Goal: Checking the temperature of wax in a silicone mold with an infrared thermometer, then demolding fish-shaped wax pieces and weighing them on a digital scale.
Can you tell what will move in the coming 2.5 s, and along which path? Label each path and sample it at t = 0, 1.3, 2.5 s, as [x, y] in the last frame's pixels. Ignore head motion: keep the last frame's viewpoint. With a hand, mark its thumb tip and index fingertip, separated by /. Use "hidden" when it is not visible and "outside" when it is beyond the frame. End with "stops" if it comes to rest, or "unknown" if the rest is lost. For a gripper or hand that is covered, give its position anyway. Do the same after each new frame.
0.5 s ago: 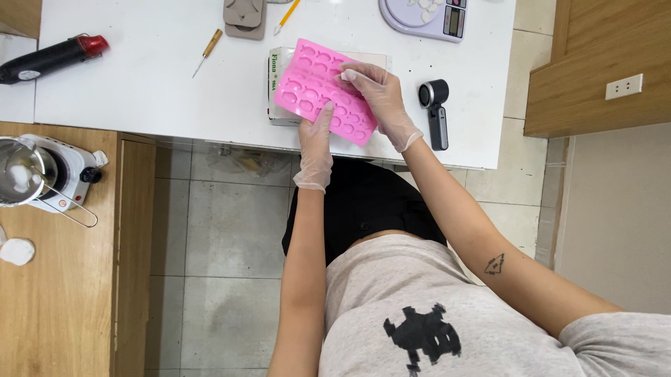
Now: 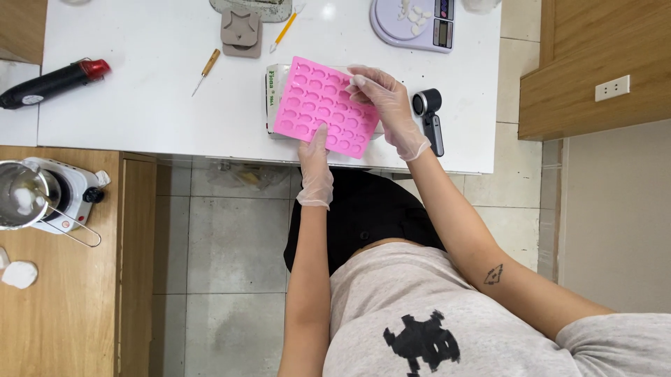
pink silicone mold: [327, 108] [337, 121] [334, 124]
small white fish-shaped wax piece: [356, 81] [431, 18] [431, 18]
left hand: [322, 126]/[321, 118] [333, 140]/[333, 138] [332, 151]/[335, 151]
right hand: [358, 79]/[352, 71] [424, 35]/[422, 35] [421, 121]/[418, 117]

